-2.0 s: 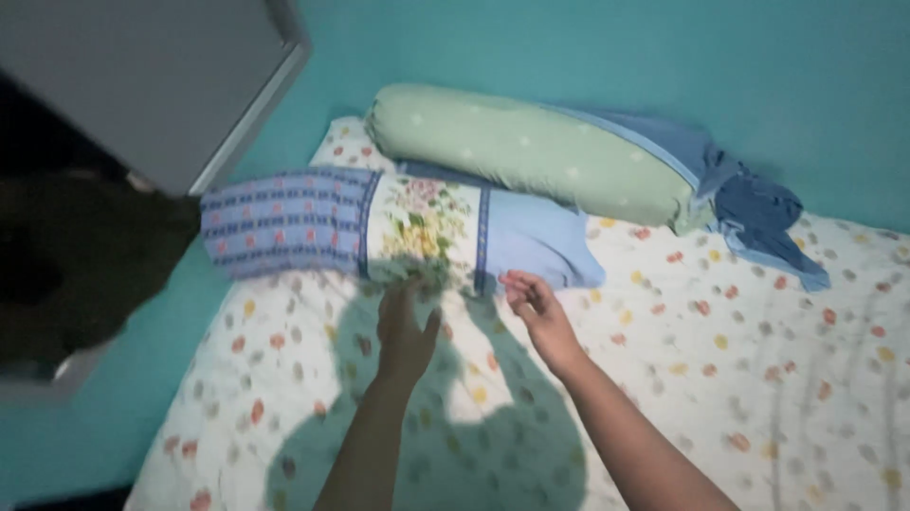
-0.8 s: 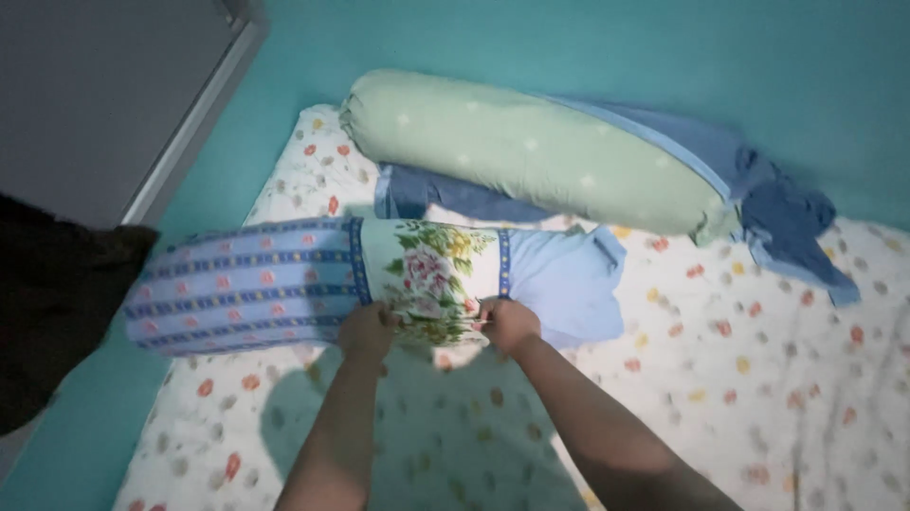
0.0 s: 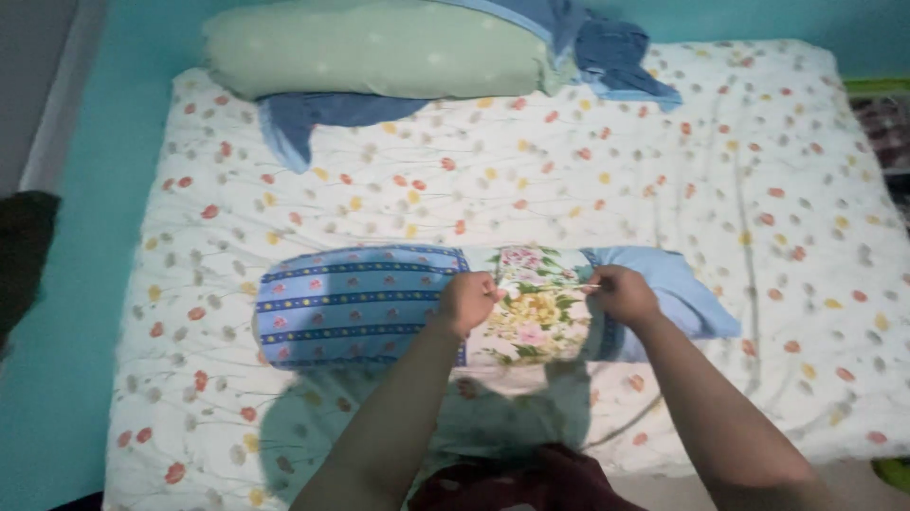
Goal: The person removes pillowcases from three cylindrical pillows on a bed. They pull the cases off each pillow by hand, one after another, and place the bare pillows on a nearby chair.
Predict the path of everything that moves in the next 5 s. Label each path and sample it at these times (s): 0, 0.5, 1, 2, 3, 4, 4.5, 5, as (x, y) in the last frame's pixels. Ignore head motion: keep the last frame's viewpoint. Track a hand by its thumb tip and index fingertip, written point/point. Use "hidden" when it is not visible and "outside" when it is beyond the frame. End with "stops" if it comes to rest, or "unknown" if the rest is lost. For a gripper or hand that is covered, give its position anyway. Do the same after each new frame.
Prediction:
blue floral pillowcase: (491, 305) (640, 329) (648, 314) (606, 311) (628, 332) (618, 346) (651, 305) (652, 261)
cream bolster pillow: hidden hidden hidden (429, 312) (445, 310) (444, 337) (459, 309) (458, 284)
left hand: (506, 293)/(490, 294) (645, 274)/(653, 275) (466, 314)/(436, 299) (444, 328)/(414, 296) (443, 304)/(412, 285) (396, 305)/(399, 306) (488, 362)/(489, 299) (466, 276)/(479, 253)
right hand: (588, 292)/(592, 286) (713, 295)/(711, 292) (549, 330)/(535, 316) (442, 304)/(415, 291) (480, 343)/(470, 328) (517, 383)/(526, 377) (522, 297)/(526, 296) (516, 317)/(523, 293)

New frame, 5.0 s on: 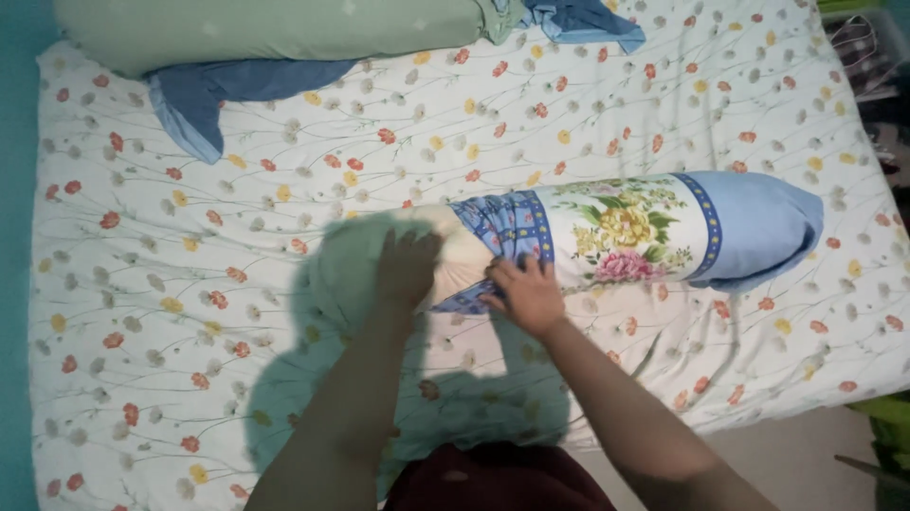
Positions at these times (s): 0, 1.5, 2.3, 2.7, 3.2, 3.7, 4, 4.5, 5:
blue floral pillowcase: (626, 234) (597, 248) (598, 233) (618, 295) (610, 274) (625, 253) (622, 261) (646, 324) (629, 321)
cream bolster pillow: (419, 267) (420, 310) (415, 291) (430, 307) (411, 278) (424, 275) (418, 277) (408, 258) (403, 249)
left hand: (427, 257)/(439, 231) (412, 288)/(415, 285) (438, 279)/(440, 276) (406, 252)/(406, 249) (452, 283)/(455, 255) (466, 289)/(472, 262) (473, 295)/(503, 268) (445, 227)/(443, 219) (462, 279)/(486, 270)
right hand: (484, 299)/(490, 272) (536, 300)/(541, 302) (503, 328)/(511, 305) (509, 247)/(514, 250) (475, 320)/(477, 302) (532, 268)/(548, 269) (511, 335)/(510, 299) (545, 254)/(553, 256) (492, 323)/(499, 298)

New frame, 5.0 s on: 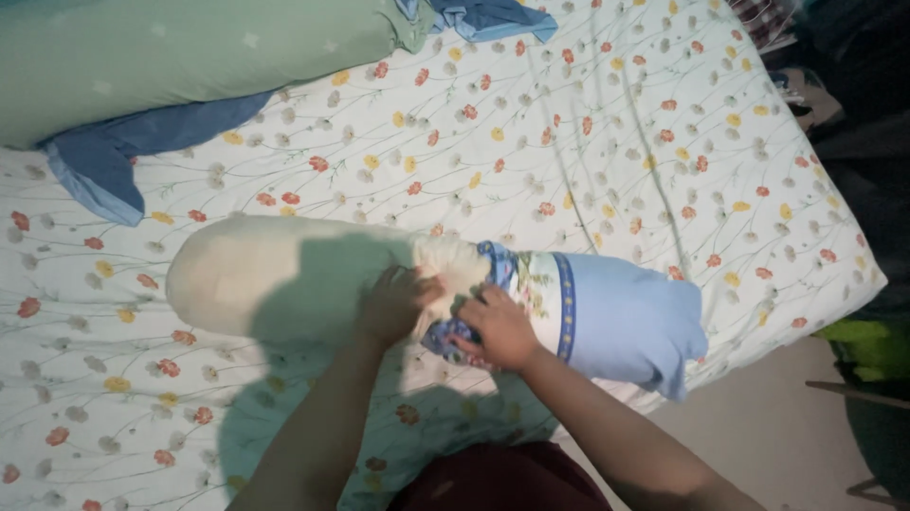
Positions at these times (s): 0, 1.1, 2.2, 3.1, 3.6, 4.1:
blue floral pillowcase: (583, 312) (589, 312) (615, 292) (650, 299) (673, 307) (664, 281)
cream bolster pillow: (355, 284) (370, 337) (404, 306) (424, 338) (424, 320) (440, 303)
left hand: (420, 302)/(442, 288) (468, 335)/(471, 309) (493, 318)/(514, 300) (549, 329)/(523, 285) (539, 293)/(524, 268) (555, 310)/(576, 274)
right hand: (456, 340)/(458, 314) (475, 343)/(478, 315) (544, 373)/(547, 291) (539, 286)/(546, 259) (620, 257)/(623, 248) (619, 306)/(643, 267)

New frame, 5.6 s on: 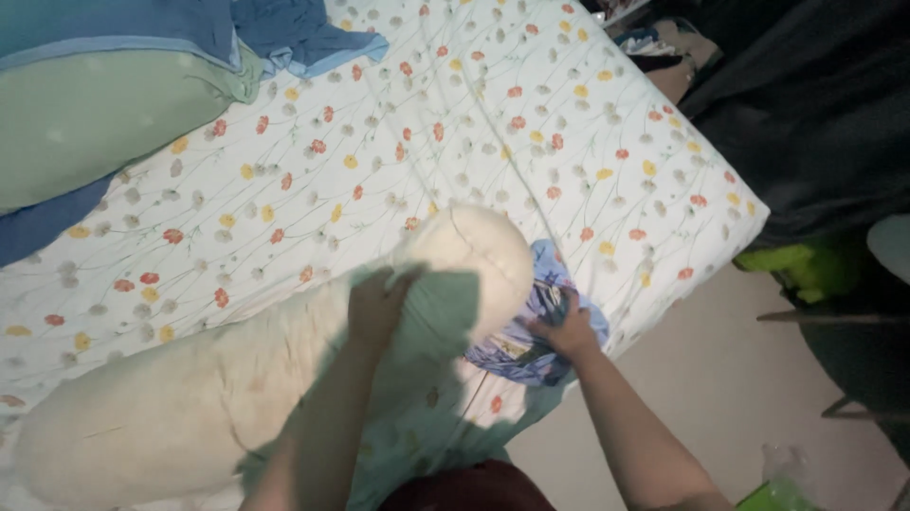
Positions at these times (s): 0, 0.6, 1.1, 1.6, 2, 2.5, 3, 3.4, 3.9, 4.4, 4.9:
blue floral pillowcase: (546, 324) (443, 400) outside outside outside hidden hidden hidden hidden hidden hidden
cream bolster pillow: (277, 376) (305, 365) (305, 365) (305, 365) (305, 365) (305, 365) (305, 365) (296, 437) (316, 430) (335, 412) (671, 509)
left hand: (414, 274)/(398, 284) (433, 350)/(454, 338) outside outside outside (519, 464)/(528, 455) (311, 410)/(325, 388) (255, 476)/(201, 420) (273, 482)/(227, 437) (258, 434)/(232, 424) (513, 452)/(510, 447)
right hand: (531, 324)/(567, 291) (452, 399)/(453, 388) outside outside outside outside/(516, 479) (298, 451)/(294, 416) (360, 445)/(349, 358) (406, 447)/(397, 374) (447, 426)/(454, 402) outside

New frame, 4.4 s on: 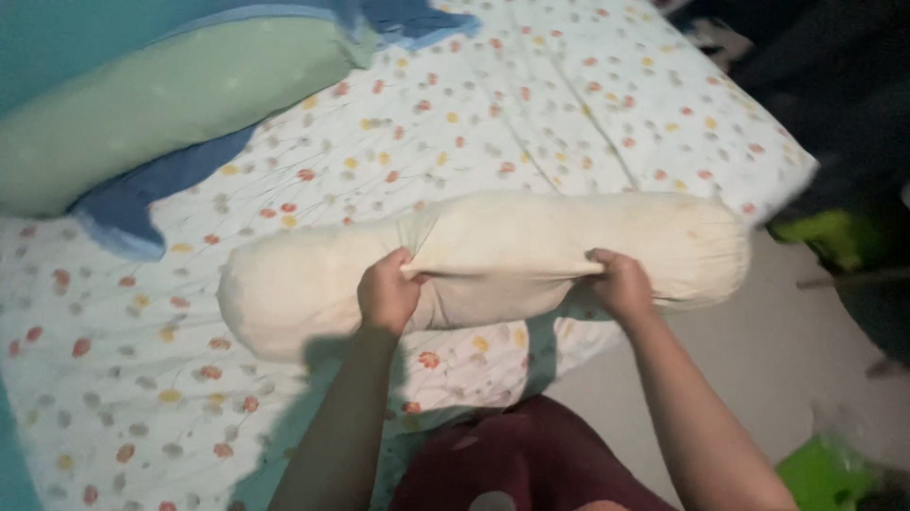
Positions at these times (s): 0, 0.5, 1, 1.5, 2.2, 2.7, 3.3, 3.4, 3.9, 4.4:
cream bolster pillow: (491, 263) (803, 273) outside outside outside outside outside outside outside outside
left hand: (431, 274)/(411, 265) (677, 240)/(680, 229) outside outside outside outside outside outside outside outside
right hand: (577, 282)/(581, 265) (907, 379)/outside outside outside outside outside outside outside outside outside

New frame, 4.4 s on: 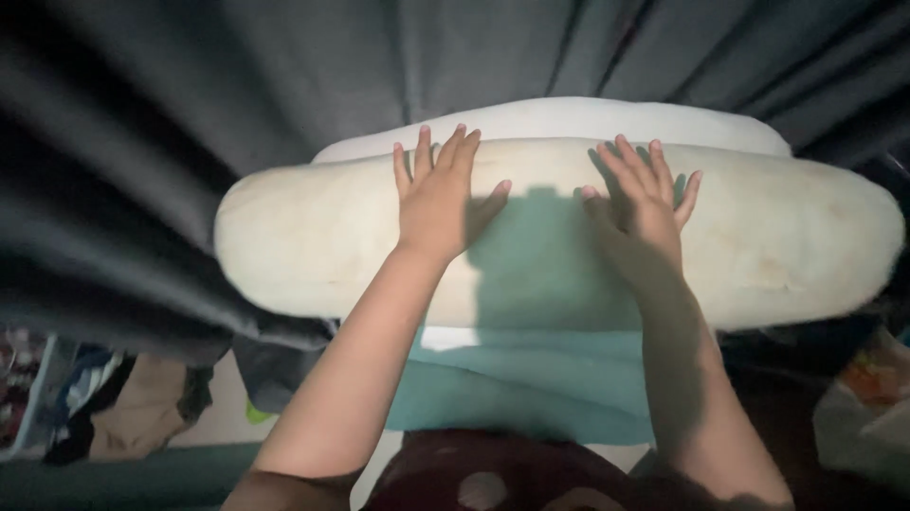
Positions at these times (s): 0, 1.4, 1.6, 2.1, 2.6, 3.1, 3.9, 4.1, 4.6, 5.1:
left hand: (508, 188)/(471, 131) outside unknown
right hand: (582, 193)/(597, 153) outside outside unknown

